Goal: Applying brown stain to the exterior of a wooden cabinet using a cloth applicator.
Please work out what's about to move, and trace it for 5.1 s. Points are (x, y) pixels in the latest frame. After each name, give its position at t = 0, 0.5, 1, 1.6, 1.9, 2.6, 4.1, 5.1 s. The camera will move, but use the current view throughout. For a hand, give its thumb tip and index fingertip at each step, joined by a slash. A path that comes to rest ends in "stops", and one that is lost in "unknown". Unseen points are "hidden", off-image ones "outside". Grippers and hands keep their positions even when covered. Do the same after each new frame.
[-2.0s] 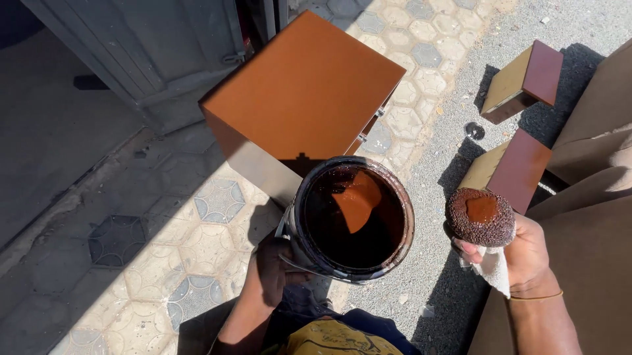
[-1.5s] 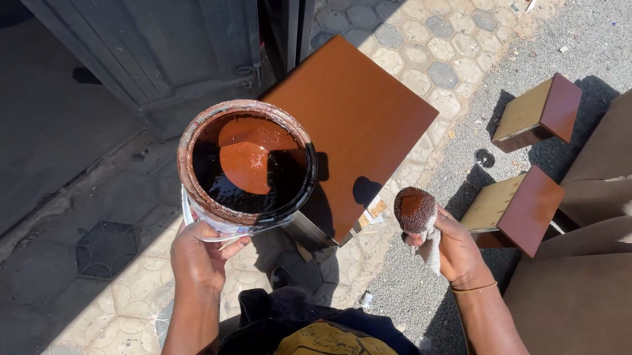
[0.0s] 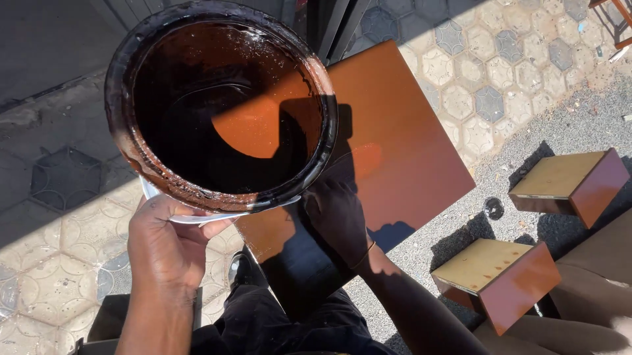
can of brown stain: (221, 113) (190, 129) (143, 145) (152, 138) (152, 137) (145, 125) (51, 189) (130, 311)
stained white cloth applicator pad: (314, 195) (455, 120) (250, 237) (420, 143) (441, 125) (260, 221) (216, 275) (182, 291)
left hand: (190, 211)/(180, 185) (188, 211)/(189, 189) (124, 257)/(112, 234) (127, 202)/(142, 170) (122, 196)/(140, 168) (124, 238)/(126, 210) (1, 316)/(5, 246) outside/(70, 288)
right hand: (319, 192)/(313, 188) (456, 115)/(462, 117) (251, 234)/(256, 223) (425, 142)/(428, 139) (441, 120)/(445, 121) (272, 221)/(267, 217) (224, 269)/(230, 265) (183, 281)/(196, 285)

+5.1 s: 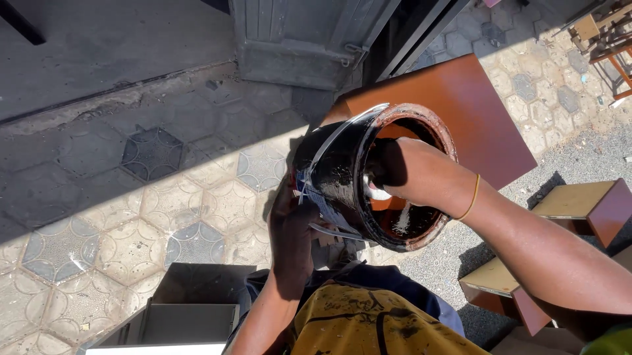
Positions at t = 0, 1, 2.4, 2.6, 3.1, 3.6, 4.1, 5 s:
can of brown stain: (367, 179) (375, 184) (389, 191) (390, 193) (385, 191) (389, 187) (388, 186) (395, 192)
stained white cloth applicator pad: (377, 185) (418, 199) (448, 227) (462, 228) (437, 211) (433, 220) (427, 190) (445, 212)
left hand: (318, 215)/(310, 170) (331, 216)/(325, 171) (346, 218)/(343, 183) (345, 220)/(342, 184) (345, 223)/(327, 182) (345, 219)/(341, 181) (343, 221)/(335, 176) (355, 228)/(334, 180)
right hand: (384, 175)/(386, 182) (415, 182)/(403, 184) (446, 205)/(433, 205) (453, 202)/(437, 205) (433, 189)/(422, 188) (423, 209)/(418, 214) (425, 183)/(421, 179) (446, 191)/(428, 188)

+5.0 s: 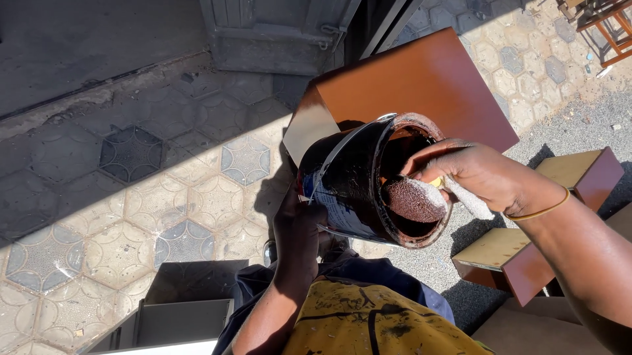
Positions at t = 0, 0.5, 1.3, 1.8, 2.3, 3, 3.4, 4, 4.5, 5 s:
can of brown stain: (368, 180) (373, 182) (373, 180) (374, 179) (350, 151) (304, 12) (301, 2) outside (296, 2) outside
stained white cloth applicator pad: (419, 198) (396, 185) (425, 202) (434, 207) (466, 135) (403, 74) (373, 87) (349, 94) (480, 33) (310, 110)
left hand: (328, 221)/(306, 172) (335, 217)/(319, 167) (331, 211)/(325, 173) (329, 209)/(325, 170) (303, 186)/(291, 159) (278, 71)/(257, 55) (272, 48)/(259, 37) (264, 41)/(259, 30) (273, 40)/(267, 30) (261, 39)/(254, 29)
right hand: (419, 177)/(401, 175) (386, 178)/(391, 179) (435, 183)/(417, 176) (429, 188)/(449, 184) (476, 135)/(453, 118) (404, 62)/(403, 67) (376, 74)/(375, 77) (354, 91)/(350, 88) (479, 30)/(479, 28) (314, 110)/(316, 108)

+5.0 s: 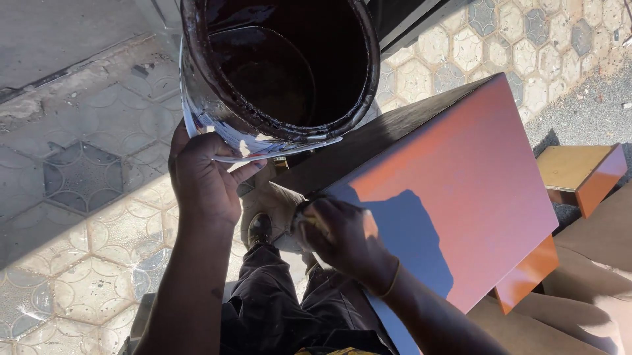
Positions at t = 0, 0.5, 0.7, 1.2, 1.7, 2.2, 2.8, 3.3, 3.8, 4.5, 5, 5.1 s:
can of brown stain: (276, 64) (274, 67) (273, 66) (269, 58) (254, 80) (269, 134) (313, 167) (318, 200) (321, 197) (343, 196) (331, 138) (325, 120)
stained white cloth applicator pad: (304, 221) (412, 139) (480, 89) (473, 122) (277, 268) (432, 200) (402, 225) (328, 218) (365, 248) (423, 254) (502, 202) (477, 182)
left hand: (226, 149)/(215, 120) (236, 157)/(228, 121) (242, 154)/(233, 122) (246, 153)/(237, 123) (199, 173)/(163, 130) (205, 222)/(188, 168) (240, 238)/(236, 179) (240, 263)/(223, 181) (248, 262)/(231, 180) (277, 253)/(259, 174) (258, 212)/(241, 159) (255, 201)/(232, 147)
right hand: (309, 224)/(313, 215) (418, 139)/(408, 129) (487, 87)/(480, 82) (478, 112)/(482, 117) (281, 268)/(284, 258) (428, 203)/(430, 196) (400, 230)/(406, 204) (322, 206)/(344, 202) (367, 228)/(345, 217) (404, 213)/(403, 233) (519, 199)/(491, 189) (493, 178)/(478, 178)

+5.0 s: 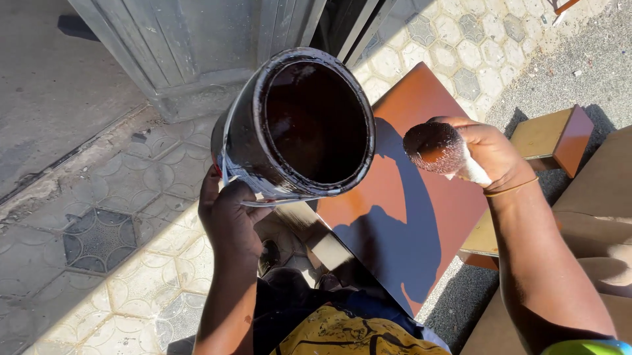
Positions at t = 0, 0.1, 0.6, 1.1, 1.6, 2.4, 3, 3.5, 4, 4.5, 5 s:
can of brown stain: (293, 128) (287, 117) (284, 91) (287, 78) (276, 78) (281, 77) (282, 82) (289, 71) (278, 62) (281, 75) (251, 111)
stained white cloth applicator pad: (438, 150) (424, 146) (388, 148) (363, 172) (443, 101) (382, 150) (394, 135) (334, 178) (480, 68) (381, 162) (334, 196)
left hand: (251, 192)/(232, 159) (247, 185)/(224, 153) (254, 162)/(231, 139) (264, 141)/(246, 121) (271, 149)/(264, 136) (270, 146)/(262, 129) (267, 146)/(250, 128) (268, 140)/(254, 122) (270, 132)/(258, 101) (262, 144)/(254, 122) (217, 193)/(199, 162)
right hand: (449, 144)/(428, 142) (434, 139)/(424, 142) (386, 150)/(392, 146) (370, 173)/(377, 178) (446, 91)/(451, 93) (390, 153)/(393, 152) (399, 131)/(402, 131) (345, 183)/(346, 184) (482, 65)/(484, 63) (383, 159)/(389, 157) (334, 197)/(338, 194)

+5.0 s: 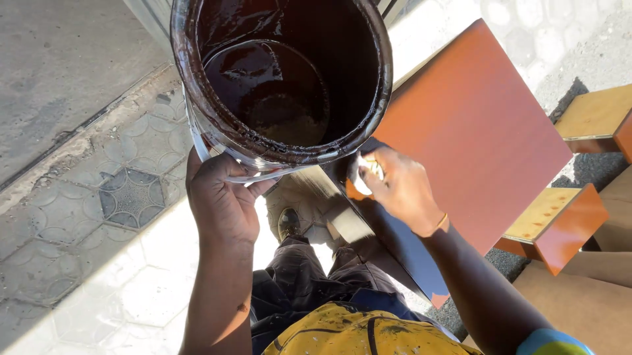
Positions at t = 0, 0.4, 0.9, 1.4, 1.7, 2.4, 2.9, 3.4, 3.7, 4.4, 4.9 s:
can of brown stain: (279, 77) (216, 105) (206, 170) (286, 321) outside outside (516, 354) (549, 295) (533, 250) (603, 142) (587, 130)
stained white cloth applicator pad: (363, 174) (335, 201) (326, 167) (418, 284) (473, 354) outside outside outside outside outside (614, 63)
left hand: (241, 169)/(223, 133) (201, 201)/(176, 172) (215, 269)/(181, 247) outside outside outside outside (542, 353)/(495, 317) (525, 301)/(475, 270) (589, 189)/(544, 166) (613, 174)/(572, 169)
right hand: (364, 175)/(368, 172) (325, 201)/(320, 184) (329, 176)/(337, 169) (404, 280)/(418, 286) (473, 354)/(468, 348) outside outside outside outside outside (629, 49)/(611, 45)

